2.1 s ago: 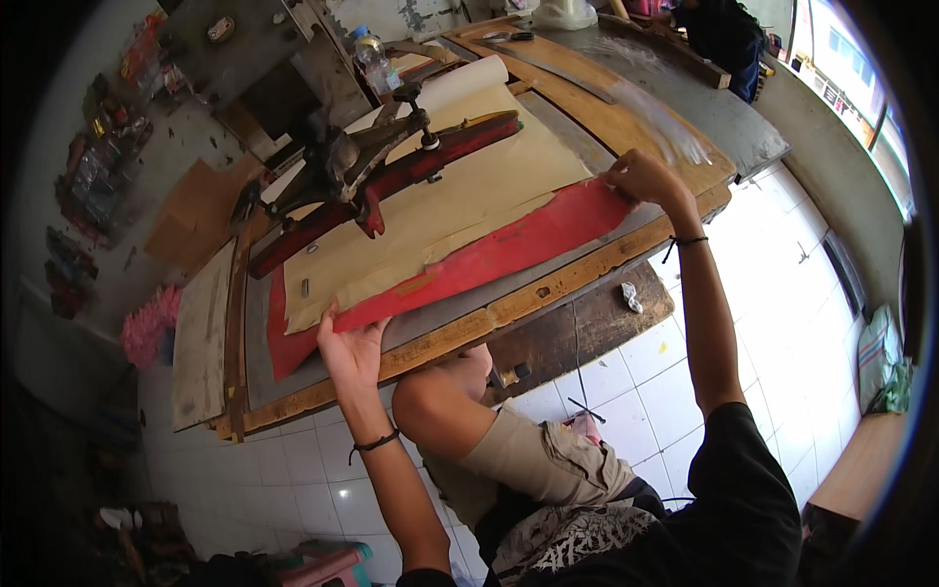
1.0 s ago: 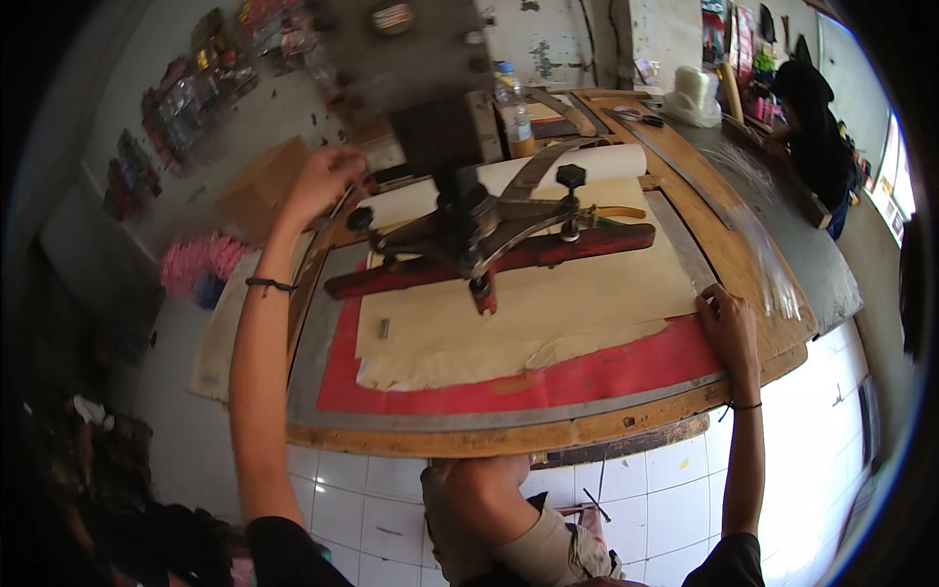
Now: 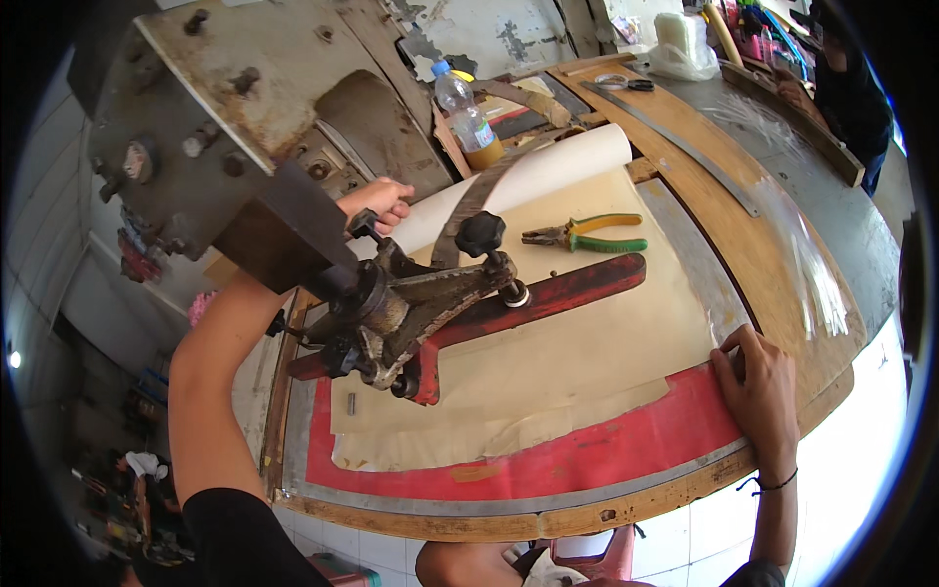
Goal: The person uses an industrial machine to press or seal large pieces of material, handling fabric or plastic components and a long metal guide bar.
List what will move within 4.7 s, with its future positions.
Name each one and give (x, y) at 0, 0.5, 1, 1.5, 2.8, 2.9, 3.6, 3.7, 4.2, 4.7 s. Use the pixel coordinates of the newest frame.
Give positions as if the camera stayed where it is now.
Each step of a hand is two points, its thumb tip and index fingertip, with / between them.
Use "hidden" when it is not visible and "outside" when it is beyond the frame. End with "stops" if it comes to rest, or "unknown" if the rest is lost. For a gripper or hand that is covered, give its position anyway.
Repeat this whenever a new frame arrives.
small clear plastic bag: hidden hidden hidden (409, 188) (409, 187) (410, 186) (394, 173) (397, 185) (401, 194) hidden
left hand: (412, 189)/(404, 197) (407, 185)/(409, 191) (408, 188)/(404, 191) (401, 188)/(400, 190) (406, 179)/(402, 188) (407, 178)/(403, 186) (393, 184)/(389, 193) (394, 187)/(393, 193) (400, 202)/(400, 203) (337, 229)/(340, 220)

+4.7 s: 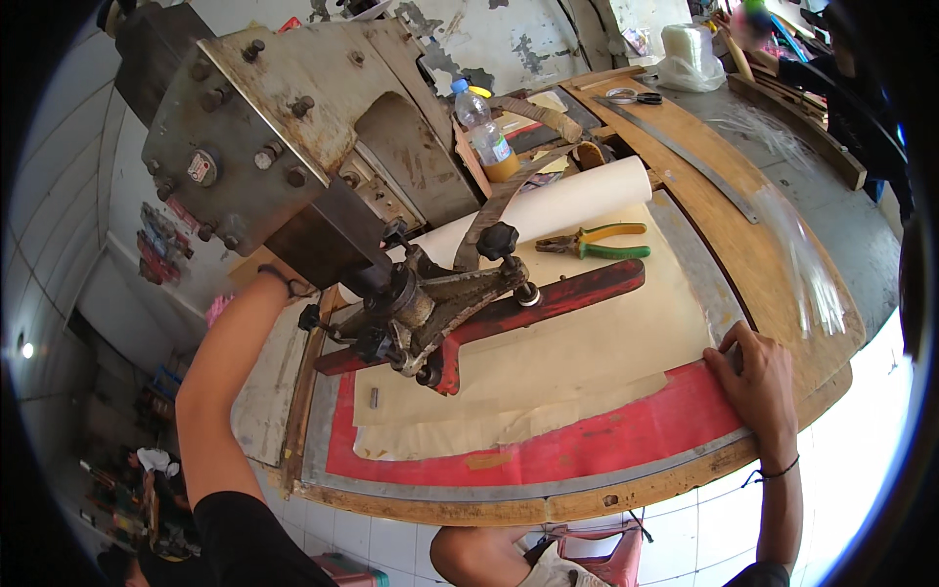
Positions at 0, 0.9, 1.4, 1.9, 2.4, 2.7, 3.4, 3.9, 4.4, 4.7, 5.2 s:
beige rolled sheet with red backing: (521, 338) (521, 338) (521, 338) (536, 349) stops
green and yellow pliers: (588, 242) (588, 242) (588, 242) (588, 242) (588, 242) (588, 242) (597, 243) (710, 195) (721, 192) (727, 206) (727, 206)
left hand: (364, 235)/(366, 227) (346, 364)/(342, 366) (333, 362)/(333, 351) (336, 359)/(336, 347) (340, 361)/(334, 361) (341, 358)/(333, 360) (336, 360)/(330, 361) (338, 357)/(332, 361) (337, 359)/(331, 362) (340, 356)/(332, 358) (335, 357)/(334, 348)
right hand: (715, 354)/(733, 353) (685, 225)/(690, 223) (634, 203)/(639, 196) (643, 210)/(646, 198) (636, 243)/(640, 219) (631, 239)/(642, 214) (630, 260)/(624, 217) (728, 206)/(741, 193) (707, 199)/(717, 187) (643, 214)/(656, 199) (633, 223)/(640, 204)

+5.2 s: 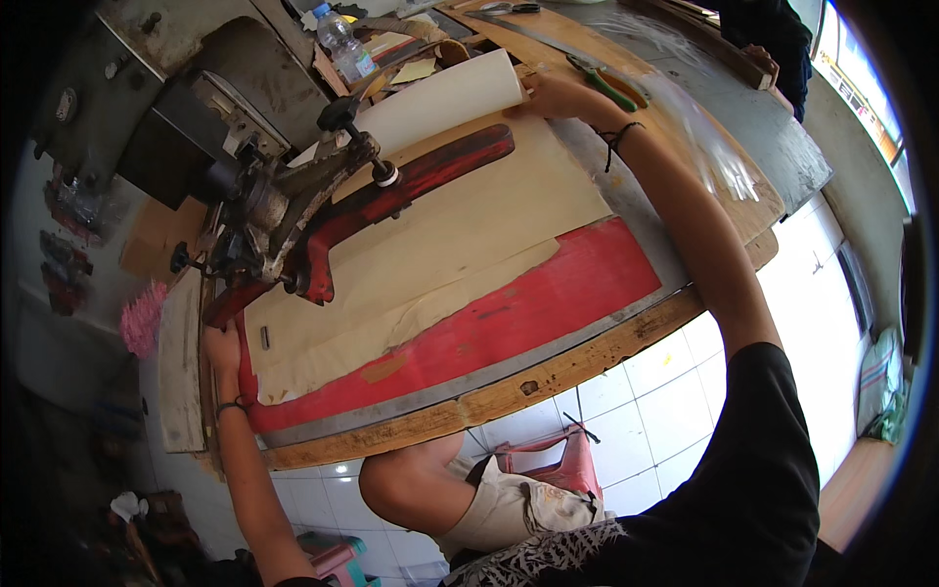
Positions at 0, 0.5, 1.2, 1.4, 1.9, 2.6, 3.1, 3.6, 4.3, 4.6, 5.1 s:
left hand: (230, 313)/(228, 305) (233, 314)/(228, 317) (234, 315)/(229, 315) (230, 313)/(226, 308) (227, 312)/(223, 302) (226, 315)/(221, 305) (227, 311)/(221, 301) (225, 313)/(220, 302) (224, 310)/(219, 300) (223, 314)/(218, 304) (212, 317)/(212, 312)
right hand: (509, 112)/(516, 97) (522, 130)/(536, 118) (565, 166)/(579, 154) (565, 175)/(587, 163) (577, 187)/(599, 172) (592, 188)/(604, 172) (605, 194)/(604, 179) (596, 183)/(593, 172) (583, 196)/(597, 173) (583, 185)/(599, 166) (581, 185)/(598, 171)

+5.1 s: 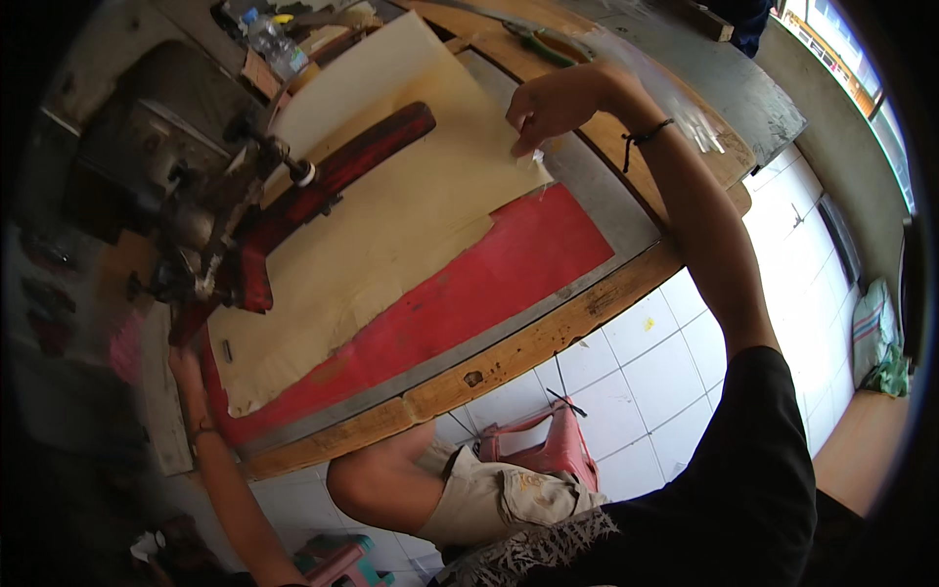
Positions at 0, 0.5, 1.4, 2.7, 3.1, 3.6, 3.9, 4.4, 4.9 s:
beige rolled sheet with red backing: (367, 235) (397, 217) (384, 226) (386, 215) (384, 215) (381, 216) (380, 212) stops
left hand: (182, 338)/(182, 333) (363, 339)/(357, 312) (561, 254)/(537, 189) (548, 175)/(535, 172) (539, 166)/(527, 168) (532, 163)/(518, 163) (531, 160)/(520, 162) (521, 155)/(513, 159) (508, 152)/(506, 161)
right hand: (520, 155)/(539, 138) (515, 148)/(530, 136) (496, 120)/(514, 113) (490, 118)/(504, 110) (491, 119)/(505, 110) stops

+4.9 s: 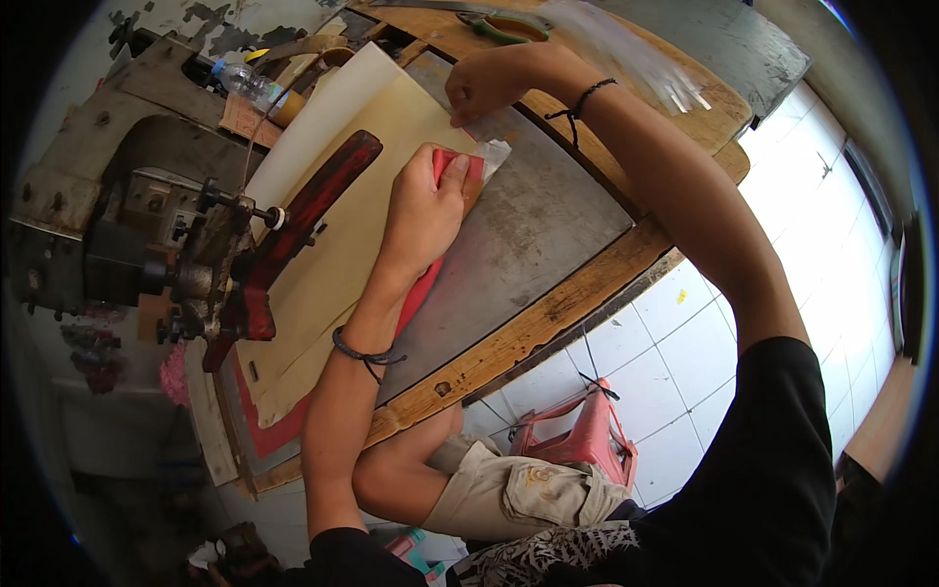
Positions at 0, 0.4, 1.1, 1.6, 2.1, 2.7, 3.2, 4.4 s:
beige rolled sheet with red backing: (349, 238) (348, 235) (341, 239) (340, 236) (340, 237) (333, 261) (351, 267) (334, 302)
left hand: (462, 156)/(465, 163) (454, 155)/(466, 158) (440, 156)/(459, 151) (427, 155)/(449, 156) (420, 151)/(439, 155) (471, 177)/(468, 175) (295, 415)/(301, 408) (255, 381)/(250, 385)
right hand: (453, 127)/(471, 110) (455, 128)/(470, 112) (458, 126)/(473, 112) (459, 125)/(474, 111) (461, 121)/(476, 109) (421, 117)/(476, 124) (473, 139)/(481, 110) (523, 158)/(530, 132)

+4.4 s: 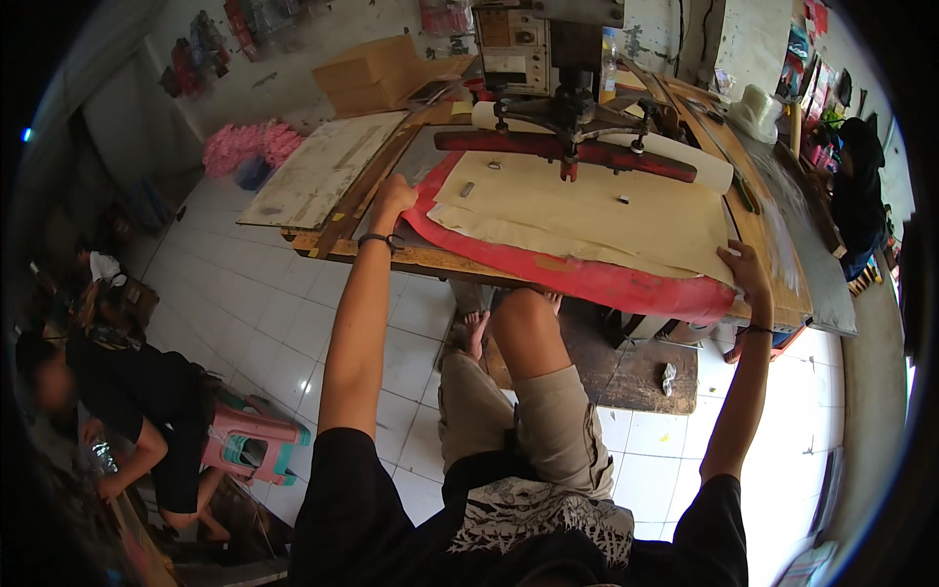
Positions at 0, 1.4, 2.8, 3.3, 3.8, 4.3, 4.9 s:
beige rolled sheet with red backing: (572, 210) (575, 243) (574, 283) (579, 272) (565, 245) (522, 233) (461, 239)
left hand: (418, 190)/(402, 188) (392, 234)/(387, 223) (429, 277)/(428, 250) (468, 225)/(456, 211) (454, 193)/(449, 189) (403, 173)/(403, 173) (331, 184)/(334, 178)
right hand: (721, 249)/(724, 243) (734, 244)/(733, 238) (750, 280)/(748, 274) (745, 275)/(747, 270) (729, 258)/(729, 252) (690, 233)/(687, 231) (634, 234)/(627, 230)

